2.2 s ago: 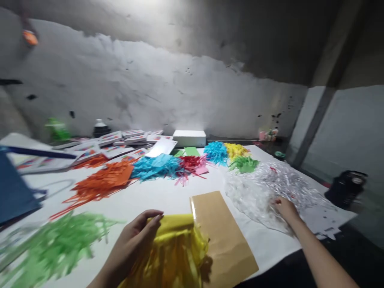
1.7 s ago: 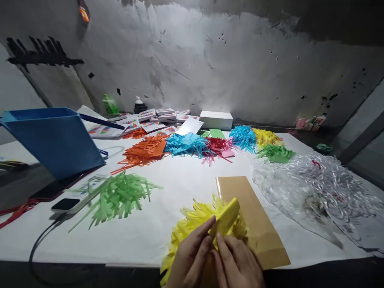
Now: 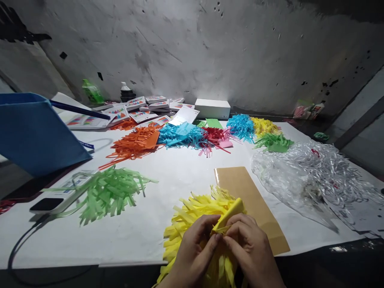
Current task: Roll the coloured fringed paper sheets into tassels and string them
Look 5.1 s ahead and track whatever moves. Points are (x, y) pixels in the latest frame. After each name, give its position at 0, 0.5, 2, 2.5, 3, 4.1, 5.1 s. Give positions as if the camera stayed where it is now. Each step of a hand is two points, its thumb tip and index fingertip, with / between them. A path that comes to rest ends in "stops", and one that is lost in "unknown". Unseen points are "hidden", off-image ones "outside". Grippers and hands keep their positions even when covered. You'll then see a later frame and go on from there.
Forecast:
stack of yellow fringed paper sheets: (204, 230) (202, 228) (198, 144) (249, 135) (248, 140) stops
yellow fringed paper sheet: hidden hidden hidden hidden (279, 223) (218, 231) (204, 218)
left hand: (218, 233)/(222, 220) (210, 225)/(222, 216) (203, 112)/(200, 118) (257, 137)/(255, 134) (267, 199)/(275, 209) (223, 236)/(237, 239) (212, 241)/(209, 213)
right hand: (226, 233)/(229, 244) (236, 219)/(227, 218) unknown

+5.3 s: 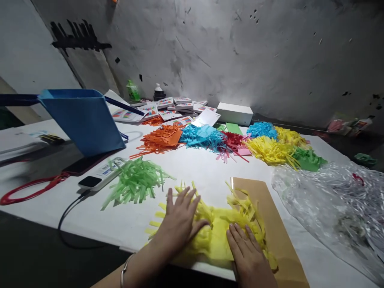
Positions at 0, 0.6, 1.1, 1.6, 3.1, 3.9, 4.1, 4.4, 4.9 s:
yellow fringed paper sheet: (216, 228) (213, 229) (211, 229) (214, 226) (213, 230) (212, 230) (213, 227) (214, 224) (207, 223)
left hand: (212, 227)/(207, 204) (198, 237)/(205, 245) (197, 247)/(208, 248) (205, 246)/(211, 248) (203, 254)/(205, 254) (201, 241)/(204, 249) (204, 224)/(201, 235) (204, 213)/(200, 222) (177, 209)/(186, 206)
right hand: (240, 249)/(225, 232) (279, 259)/(268, 234) (252, 217)/(240, 202) (245, 262)/(232, 241) (233, 253)/(226, 254) (228, 245)/(221, 243) (226, 227)/(227, 236) (229, 218)/(227, 221) (222, 234)/(213, 231)

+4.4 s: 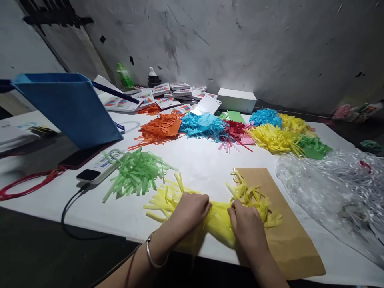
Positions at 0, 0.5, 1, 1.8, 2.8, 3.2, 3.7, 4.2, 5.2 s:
yellow fringed paper sheet: (218, 214) (212, 213) (217, 214) (218, 219) (218, 216) (217, 226) (213, 224) (213, 218) (218, 218)
left hand: (208, 203)/(205, 211) (181, 200)/(189, 196) (215, 219)/(218, 225) (213, 229)/(219, 227) (209, 219)/(212, 218) (208, 226)/(209, 232) (201, 220)/(203, 223) (211, 222)/(211, 227) (214, 226)/(212, 229)
right hand: (233, 207)/(232, 210) (227, 224)/(218, 220) (225, 228)/(218, 220) (232, 233)/(223, 225) (223, 223)/(221, 228) (234, 233)/(226, 233) (228, 227)/(222, 232) (220, 227)/(216, 233) (229, 229)/(223, 236)

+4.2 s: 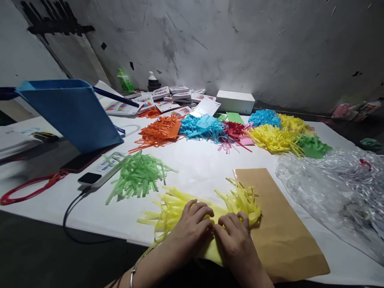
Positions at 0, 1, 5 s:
yellow fringed paper sheet: (214, 219) (218, 219) outside
left hand: (211, 223)/(212, 228) (214, 227)/(212, 231) (268, 272)/(261, 267)
right hand: (220, 227)/(216, 234) (230, 230)/(224, 237) (270, 283)/(257, 284)

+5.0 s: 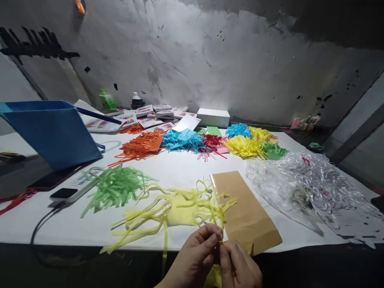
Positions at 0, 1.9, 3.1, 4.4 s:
yellow fringed paper sheet: (217, 260) (151, 252) (107, 198) (107, 198)
yellow fringed paper sheet: (181, 210) (181, 210) (187, 235) (188, 228)
left hand: (218, 236)/(218, 239) (152, 212)/(155, 213) (178, 244)/(181, 251) (179, 237)/(181, 243)
right hand: (223, 249)/(216, 255) (191, 251)/(190, 233) (198, 249)/(191, 248) (199, 244)/(190, 246)

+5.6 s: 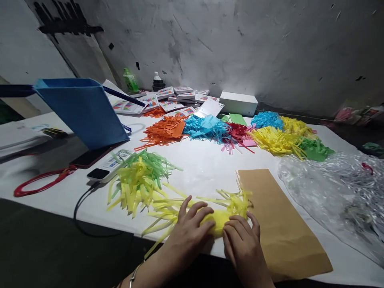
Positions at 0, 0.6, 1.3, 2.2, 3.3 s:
yellow fringed paper sheet: (217, 221) (213, 225) (214, 246) (214, 242) (213, 247)
left hand: (212, 224)/(214, 222) (202, 217)/(201, 225) (209, 245)/(207, 250) (201, 234)/(202, 242) (203, 242)/(206, 250)
right hand: (224, 230)/(220, 230) (228, 220)/(228, 229) (224, 253)/(223, 250) (231, 239)/(226, 242) (226, 243)/(221, 251)

